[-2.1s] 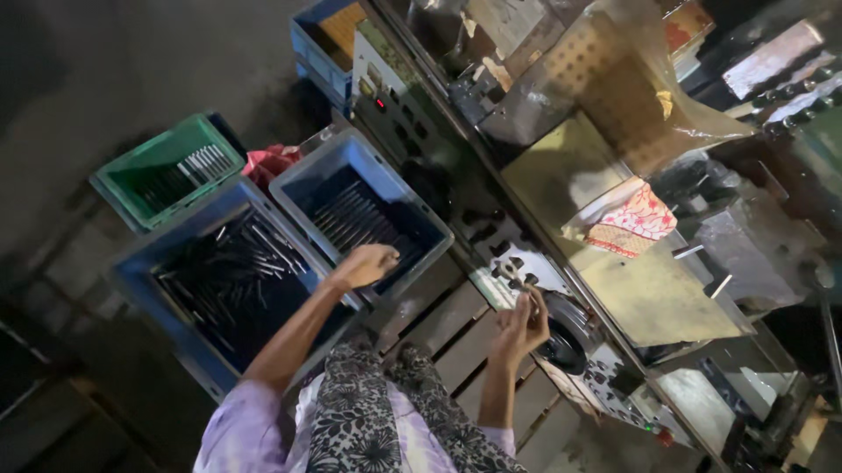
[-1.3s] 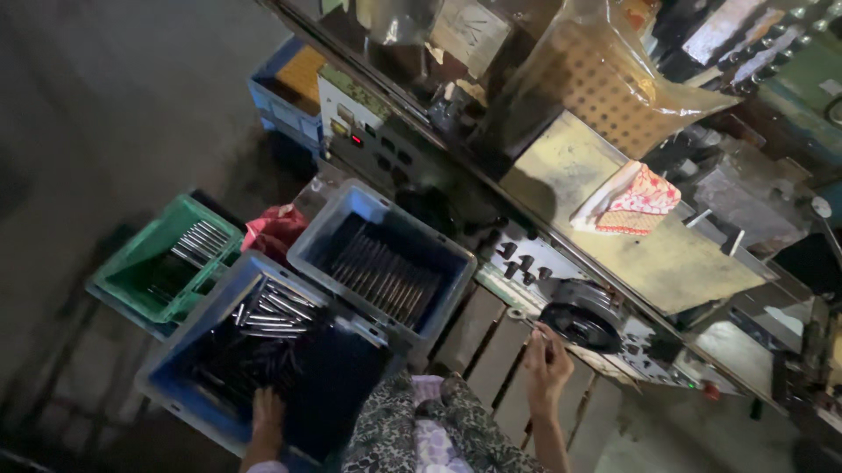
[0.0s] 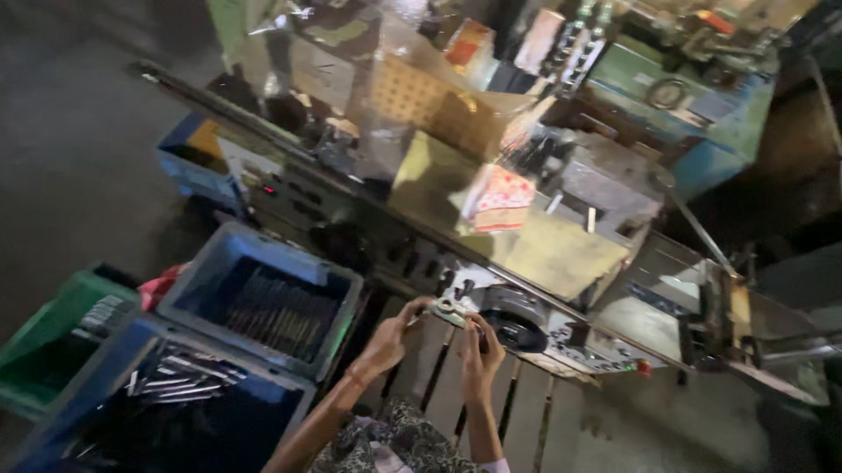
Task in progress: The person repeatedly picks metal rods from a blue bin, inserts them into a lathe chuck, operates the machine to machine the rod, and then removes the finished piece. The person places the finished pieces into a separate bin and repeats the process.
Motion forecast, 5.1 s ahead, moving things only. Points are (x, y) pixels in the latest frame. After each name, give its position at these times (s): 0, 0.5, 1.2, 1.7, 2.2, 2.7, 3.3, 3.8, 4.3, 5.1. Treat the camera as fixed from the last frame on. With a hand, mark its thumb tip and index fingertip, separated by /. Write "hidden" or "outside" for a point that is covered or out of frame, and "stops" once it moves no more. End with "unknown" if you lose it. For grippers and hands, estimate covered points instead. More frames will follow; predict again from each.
metal lathe dog clamp: (450, 311) (542, 322) (519, 308) (510, 291) (541, 298) (547, 296) (506, 279) (512, 221) (518, 172) hidden
steel rod: (432, 307) (526, 324) (516, 320) (510, 317) (534, 299) (522, 318) (481, 311) (312, 258) (493, 191) (524, 152)
left hand: (422, 322)/(422, 303) (532, 332)/(540, 306) (529, 324)/(525, 312) (528, 299)/(520, 298) (561, 305)/(551, 300) (564, 308)/(552, 307) (510, 284)/(508, 289) (358, 232)/(344, 224) (527, 184)/(525, 183) (526, 117)/(515, 120)
right hand: (470, 325)/(468, 316) (562, 339)/(557, 331) (544, 314)/(529, 327) (525, 312)/(531, 313) (556, 325)/(555, 316) (557, 339)/(581, 346) (518, 311)/(528, 328) (576, 306)/(572, 319) (692, 247)/(693, 257) (730, 249)/(727, 269)

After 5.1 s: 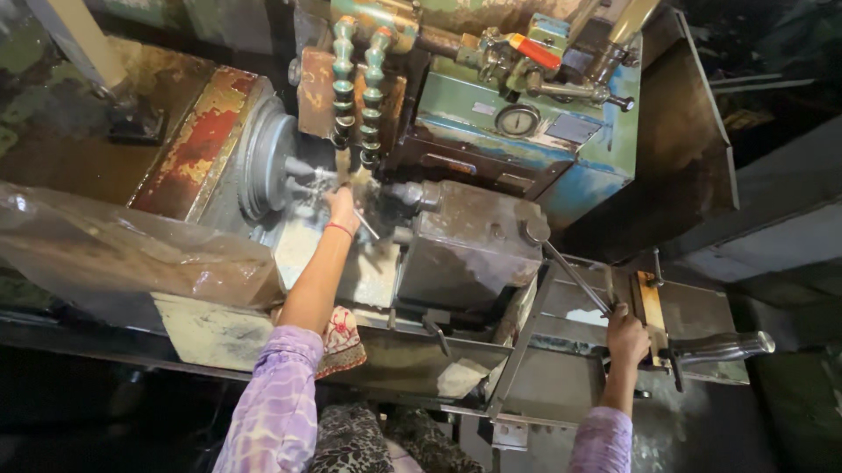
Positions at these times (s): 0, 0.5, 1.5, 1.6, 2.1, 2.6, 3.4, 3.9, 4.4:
metal lathe dog clamp: hidden hidden hidden hidden (348, 165) (340, 165) (321, 170) (305, 160) (305, 160)
metal lathe dog clamp: (320, 181) (320, 181) (320, 181) (324, 167) hidden hidden (316, 173) (288, 249) (242, 367)
steel rod: (360, 218) (362, 217) (365, 214) (365, 210) (373, 185) (365, 180) (350, 175) (343, 180) (332, 186)
steel rod: hidden hidden (349, 173) (350, 176) (372, 195) (380, 186) (349, 183) (346, 171) (258, 349)
long metal tailstock lever: (578, 279) (579, 275) (579, 273) (576, 277) (582, 272) (583, 270) (583, 279) (595, 289) (595, 289)
left hand: (348, 175)/(339, 177) (352, 170)/(343, 174) (351, 178)/(347, 162) (350, 181)/(345, 165) (371, 171)/(359, 165) (368, 168)/(352, 160) (346, 164)/(326, 159) (334, 150)/(326, 155) (288, 347)/(283, 352)
right hand: (621, 297)/(623, 313) (625, 293)/(624, 312) (624, 293)/(623, 314) (620, 301)/(621, 318) (635, 289)/(631, 308) (637, 287)/(636, 304) (627, 308)/(624, 320) (564, 416)/(554, 422) (533, 397)/(531, 404)

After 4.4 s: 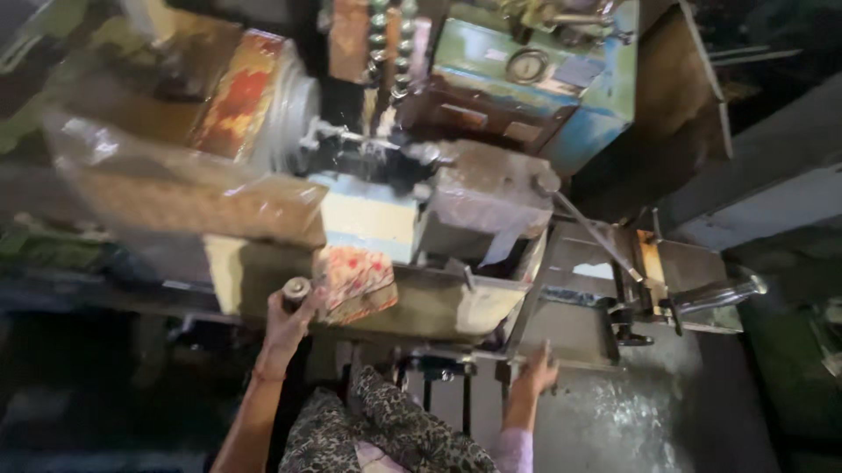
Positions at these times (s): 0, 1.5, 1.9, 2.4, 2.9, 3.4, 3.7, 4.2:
metal lathe dog clamp: (296, 289) hidden (365, 429) (302, 458) outside outside outside outside
steel rod: (296, 290) (400, 419) (396, 428) (357, 431) outside outside outside outside
small metal gauge: hidden (414, 422) (437, 428) (427, 390) (472, 281) hidden hidden hidden
left hand: (324, 288)/(318, 294) (395, 386)/(400, 394) (352, 394)/(356, 408) (306, 430)/(291, 422) (258, 456)/outside outside outside outside
right hand: (544, 337)/(541, 345) (435, 410)/(427, 420) (442, 427)/(443, 424) (453, 370)/(440, 371) (451, 290)/(458, 281) outside outside outside

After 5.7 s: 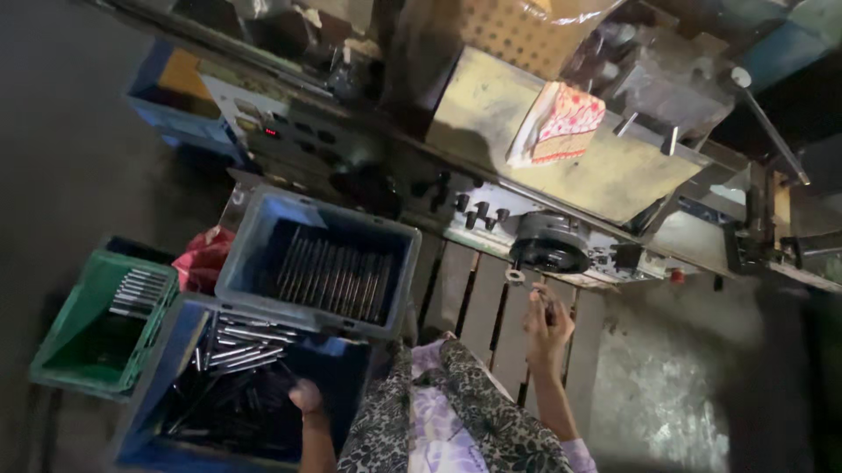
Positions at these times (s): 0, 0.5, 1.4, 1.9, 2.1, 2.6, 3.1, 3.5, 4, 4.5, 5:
metal lathe dog clamp: (520, 279) (506, 262) (585, 264) (620, 247) (641, 250) (666, 229) (648, 169) (646, 110) hidden hidden hidden
steel rod: (288, 373) (318, 257) (571, 268) (585, 282) (631, 254) (665, 229) (640, 170) (640, 113) (582, 55) (576, 56) (573, 54)
long metal tailstock lever: (778, 137) (778, 137) (778, 137) (778, 137) (778, 137) (778, 137) (778, 137) (778, 137) (764, 116) (760, 124) (760, 124)
left hand: (304, 363)/(304, 374) (332, 273)/(329, 275) (592, 275)/(590, 253) (639, 250)/(627, 250) (669, 258)/(652, 251) (702, 240)/(688, 236) (674, 173)/(660, 171) (673, 111)/(662, 112) (592, 9)/(578, 12) (581, 13)/(566, 12) (574, 16)/(560, 11)
right hand: (534, 295)/(534, 289) (522, 278)/(520, 269) (616, 275)/(600, 273) (658, 265)/(646, 265) (679, 267)/(664, 260) (686, 262)/(670, 267) (678, 199)/(683, 215) (670, 141)/(678, 160) (794, 126)/(797, 144) (803, 136)/(794, 159) (804, 138)/(795, 159)

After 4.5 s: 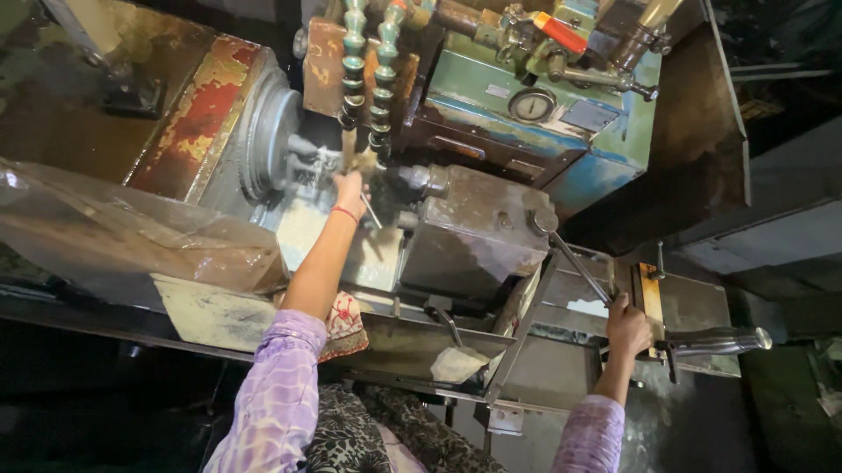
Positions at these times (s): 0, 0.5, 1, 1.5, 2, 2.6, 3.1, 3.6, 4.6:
metal lathe dog clamp: (324, 160) (324, 160) (328, 154) (321, 156) (314, 157) (311, 163) (332, 191) (301, 403) (163, 448)
metal lathe dog clamp: hidden hidden hidden (342, 139) (323, 151) (323, 154) (312, 159) stops
steel rod: (355, 162) (355, 162) (351, 169) (346, 168) (341, 166) (341, 167) (356, 221) (296, 400) (159, 453)
steel rod: (367, 208) (364, 204) (367, 198) (371, 158) (352, 163) (350, 161) (343, 166) stops
long metal tailstock lever: (581, 268) (582, 268) (577, 273) (584, 267) (582, 266) (581, 277) (590, 291) stops
left hand: (360, 163)/(349, 159) (355, 165)/(343, 158) (355, 164)/(348, 151) (376, 147)/(359, 135) (350, 151)/(326, 145) (339, 148)/(318, 146) (363, 198)/(362, 202) (309, 408)/(310, 403) (181, 444)/(182, 449)
right hand: (623, 287)/(623, 306) (624, 289)/(625, 306) (618, 299)/(619, 314) (633, 285)/(631, 302) (632, 285)/(630, 302) (621, 315)/(623, 320) (534, 374)/(538, 363) (318, 432)/(321, 419) (429, 415)/(423, 402)

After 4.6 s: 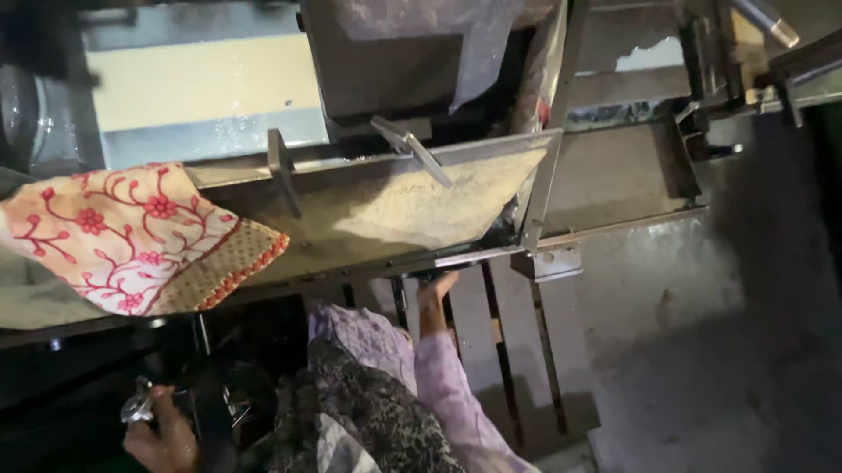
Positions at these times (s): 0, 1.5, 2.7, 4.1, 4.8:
metal lathe dog clamp: (138, 405) (118, 383) outside outside outside
steel rod: (139, 410) (118, 390) outside hidden hidden
left hand: (164, 392)/(173, 394) (139, 373)/(138, 371) (180, 465)/outside outside outside
right hand: (461, 257)/(449, 244) (560, 259)/(551, 259) (256, 425)/(257, 443) outside outside

